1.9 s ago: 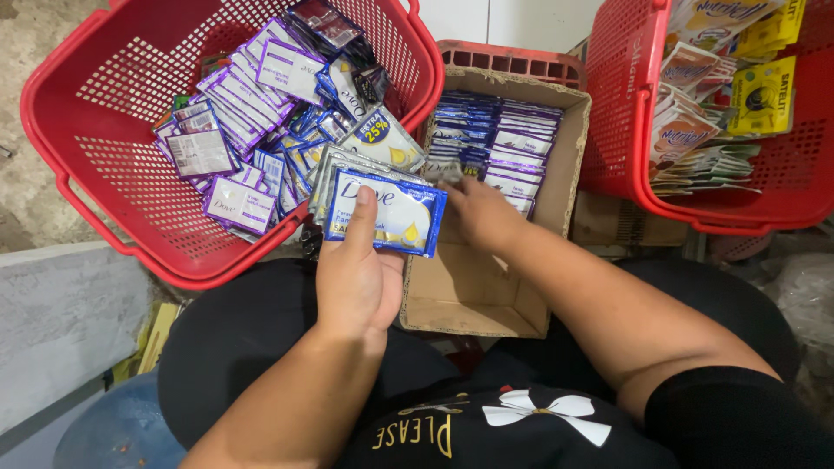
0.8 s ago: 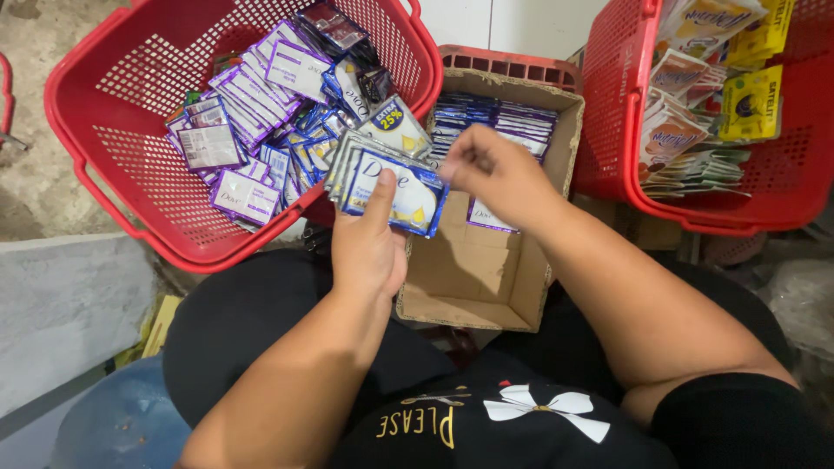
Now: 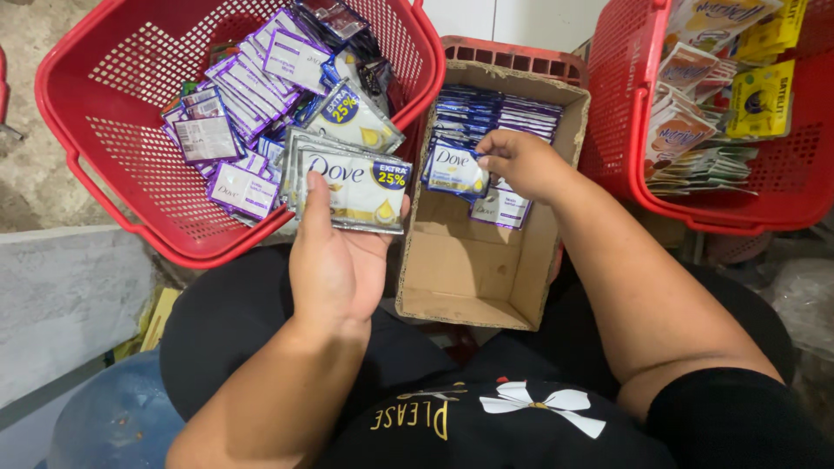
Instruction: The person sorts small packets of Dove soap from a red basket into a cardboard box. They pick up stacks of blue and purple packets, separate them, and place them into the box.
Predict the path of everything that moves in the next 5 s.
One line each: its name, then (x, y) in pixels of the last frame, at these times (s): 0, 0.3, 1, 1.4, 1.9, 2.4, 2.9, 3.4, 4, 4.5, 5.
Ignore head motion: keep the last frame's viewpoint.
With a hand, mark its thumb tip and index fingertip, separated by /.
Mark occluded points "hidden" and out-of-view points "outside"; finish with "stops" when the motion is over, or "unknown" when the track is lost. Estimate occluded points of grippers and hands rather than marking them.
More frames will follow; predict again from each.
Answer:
stack of silver Dove packets: (344, 169) (362, 167) (340, 175) (350, 174) (352, 175) (352, 174) (353, 174) (353, 173) (360, 174) stops
blue Dove packet: (457, 169) (475, 195) (460, 151) (468, 182) hidden hidden hidden hidden hidden hidden hidden
blue Dove packet: hidden hidden (382, 176) (395, 184) (397, 186) (397, 188) (399, 189) (396, 188) (420, 183) (453, 183) (451, 181)
left hand: (312, 178)/(342, 150) (335, 178)/(348, 153) (345, 182)/(347, 150) (357, 188)/(360, 155) (359, 188)/(360, 155) (360, 191)/(360, 157) (361, 192)/(362, 156) (362, 190)/(362, 157) (353, 180)/(366, 156) (340, 182)/(359, 158) (345, 181)/(363, 154)
right hand: (477, 164)/(475, 159) (508, 175)/(496, 170) (487, 155)/(492, 147) (476, 183)/(484, 171) (465, 203)/(464, 183) (453, 214)/(444, 183) (453, 222)/(444, 195) (453, 220)/(448, 201) (457, 176)/(458, 165) (473, 189)/(470, 178) (476, 200)/(470, 188)

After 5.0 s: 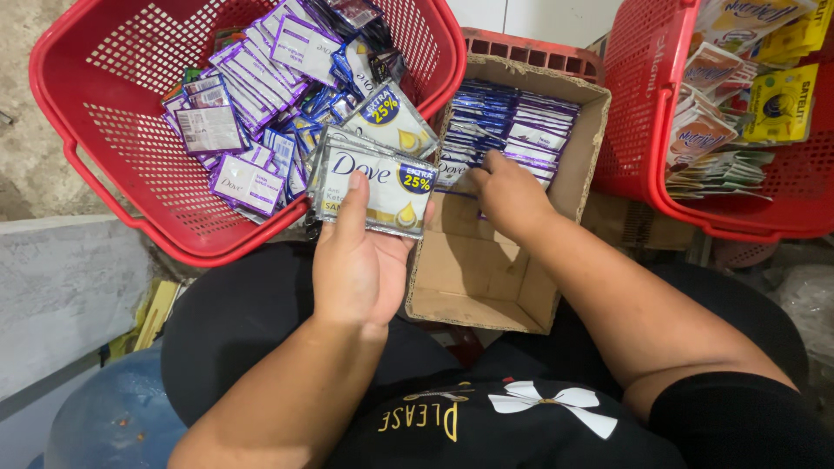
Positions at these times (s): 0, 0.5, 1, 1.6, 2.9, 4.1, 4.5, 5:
stack of silver Dove packets: (375, 169) (378, 171) (382, 169) (389, 169) (381, 161) (388, 158) (391, 149) (387, 155)
silver Dove packet: (375, 189) (381, 189) (383, 190) (402, 200) (455, 160) hidden hidden hidden
silver Dove packet: hidden hidden hidden hidden (381, 181) (395, 178) (434, 194) (459, 163)
left hand: (356, 176)/(373, 147) (359, 177)/(377, 151) (362, 177)/(379, 153) (393, 189)/(382, 150) (353, 176)/(362, 142) (370, 175)/(367, 141) (383, 173)/(377, 141) (363, 175)/(363, 145)
right hand: (482, 194)/(476, 181) (470, 211)/(447, 187) (476, 207)/(449, 176) (470, 170)/(475, 156) (470, 185)/(458, 174) (462, 191)/(459, 175) (459, 191)/(461, 177) (477, 177)/(475, 170)

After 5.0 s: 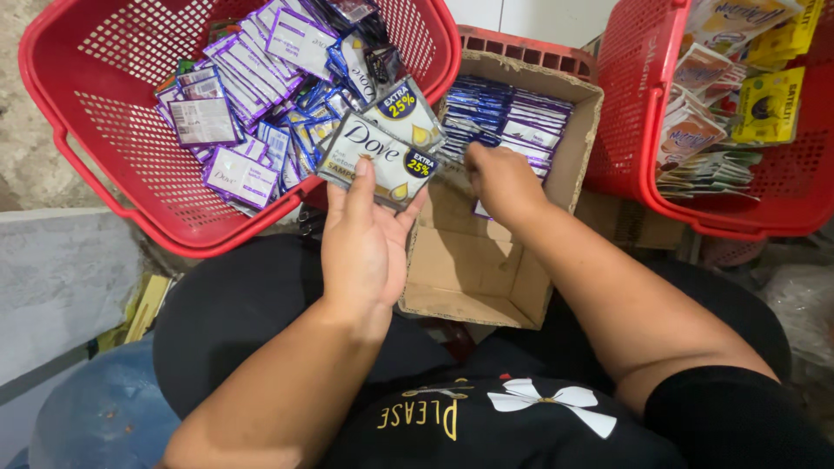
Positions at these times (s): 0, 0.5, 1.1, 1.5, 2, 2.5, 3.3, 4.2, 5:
stack of silver Dove packets: (386, 147) (390, 150) (448, 190) (390, 171) (398, 177) (407, 178) (466, 194) hidden hidden
silver Dove packet: (380, 162) (385, 166) (451, 197) (482, 175) (462, 171) hidden hidden hidden hidden
left hand: (361, 166)/(361, 137) (366, 171)/(366, 140) (443, 197)/(444, 166) (386, 177)/(372, 135) (388, 178)/(378, 136) (374, 175)/(387, 140) (158, 210)/(166, 166) (44, 234)/(41, 197) outside
right hand: (473, 173)/(471, 166) (470, 192)/(454, 179) (484, 158)/(476, 125) (499, 168)/(490, 163) (474, 197)/(456, 184) (471, 156)/(458, 144) (476, 190)/(474, 178) (466, 184)/(471, 163) (254, 144)/(187, 51)

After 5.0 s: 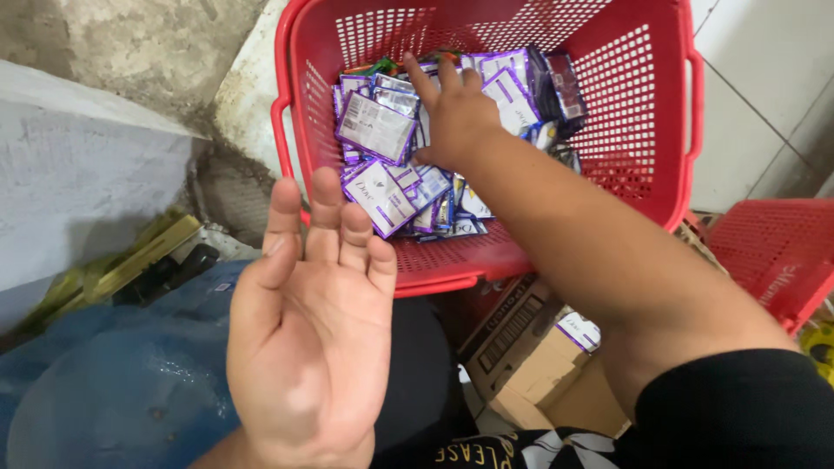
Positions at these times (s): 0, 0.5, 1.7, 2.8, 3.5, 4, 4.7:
stack of purple Dove packets: (440, 111) (457, 116) outside (652, 403) (633, 357) (636, 366) (642, 374)
purple Dove packet: hidden hidden outside (776, 452) (634, 346) (600, 318) (608, 312)
purple Dove packet: hidden hidden hidden (646, 383) (627, 339) (629, 348) (633, 355)
left hand: (281, 244)/(286, 187) (304, 254)/(315, 201) outside (669, 404)/(671, 362) (652, 356)/(651, 307) (653, 363)/(657, 318) (658, 370)/(660, 325)
right hand: (417, 165)/(412, 55) (487, 143)/(470, 111) outside (800, 454)/(823, 452) (646, 346)/(641, 328) (592, 336)/(588, 328) (585, 339)/(588, 321)

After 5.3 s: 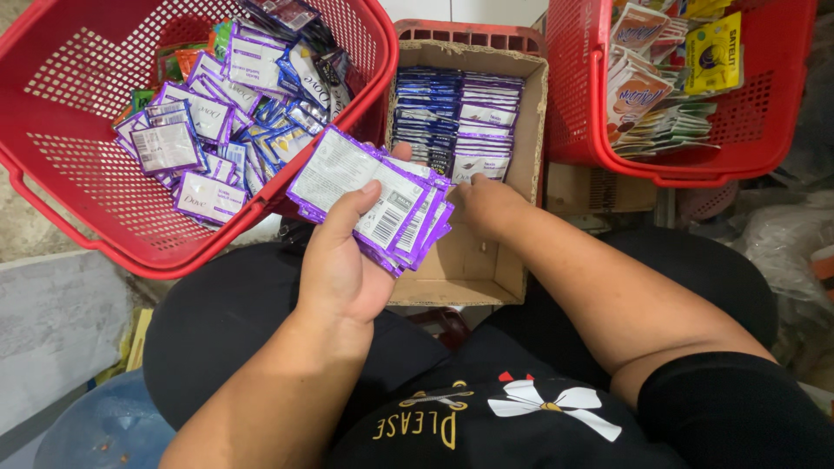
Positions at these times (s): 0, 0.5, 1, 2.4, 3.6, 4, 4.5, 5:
stack of purple Dove packets: (370, 198) (372, 201) (368, 203) (409, 200) (362, 207) (366, 205) (371, 206) (382, 205)
purple Dove packet: (478, 168) (484, 154) (482, 149) hidden hidden hidden hidden hidden
purple Dove packet: (358, 189) (360, 193) (357, 195) (506, 157) (467, 158) (474, 158) (475, 159) hidden
purple Dove packet: hidden hidden hidden (415, 193) (368, 197) (373, 196) (378, 197) (390, 198)
left hand: (372, 187)/(382, 147) (374, 190)/(389, 153) (370, 192)/(382, 152) (406, 180)/(422, 162) (350, 180)/(358, 152) (352, 179)/(365, 153) (359, 181)/(373, 155) (373, 191)/(384, 157)
right hand: (470, 214)/(466, 192) (475, 182)/(467, 163) (474, 182)/(464, 157) (540, 136)/(534, 123) (485, 177)/(471, 161) (473, 196)/(465, 155) (471, 201)/(460, 164) (462, 160)/(458, 150)

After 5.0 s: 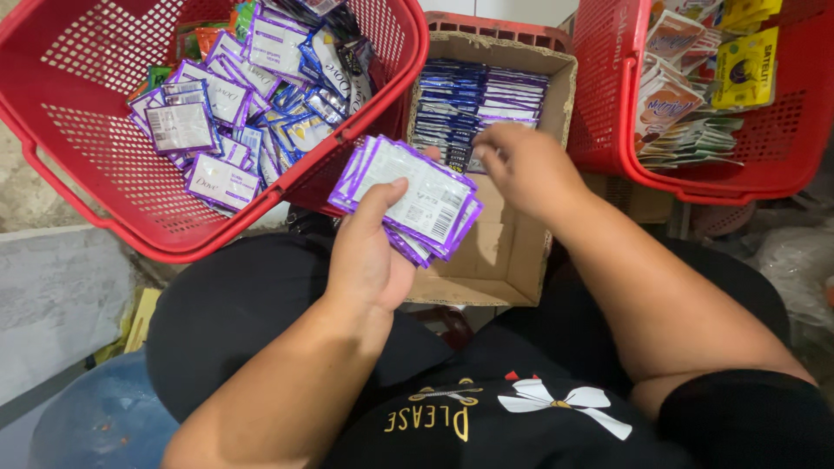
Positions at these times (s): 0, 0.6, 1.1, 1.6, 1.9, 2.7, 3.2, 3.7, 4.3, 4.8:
stack of purple Dove packets: (407, 198) (433, 204) (434, 203) (408, 192) (395, 190) (394, 191) (396, 191) (397, 193) (419, 204) (403, 197)
purple Dove packet: (416, 191) (467, 168) (529, 167) (502, 145) (494, 169) (493, 162) (492, 160) (492, 160) hidden hidden
purple Dove packet: hidden hidden (448, 198) (424, 186) (410, 180) (409, 183) (410, 183) (412, 185) (451, 185) (441, 170)
left hand: (400, 183)/(410, 150) (454, 202)/(455, 159) (452, 200)/(454, 164) (423, 188)/(418, 149) (408, 184)/(400, 146) (407, 185)/(402, 149) (410, 185)/(405, 151) (411, 187)/(406, 151) (432, 188)/(438, 164) (404, 181)/(422, 161)
right hand: (484, 157)/(480, 147) (503, 170)/(502, 153) (572, 160)/(568, 156) (522, 139)/(523, 126) (514, 167)/(500, 165) (492, 204)/(490, 180) (490, 206)/(488, 167) (484, 214)/(495, 211) (472, 175)/(472, 162) (464, 214)/(465, 201)

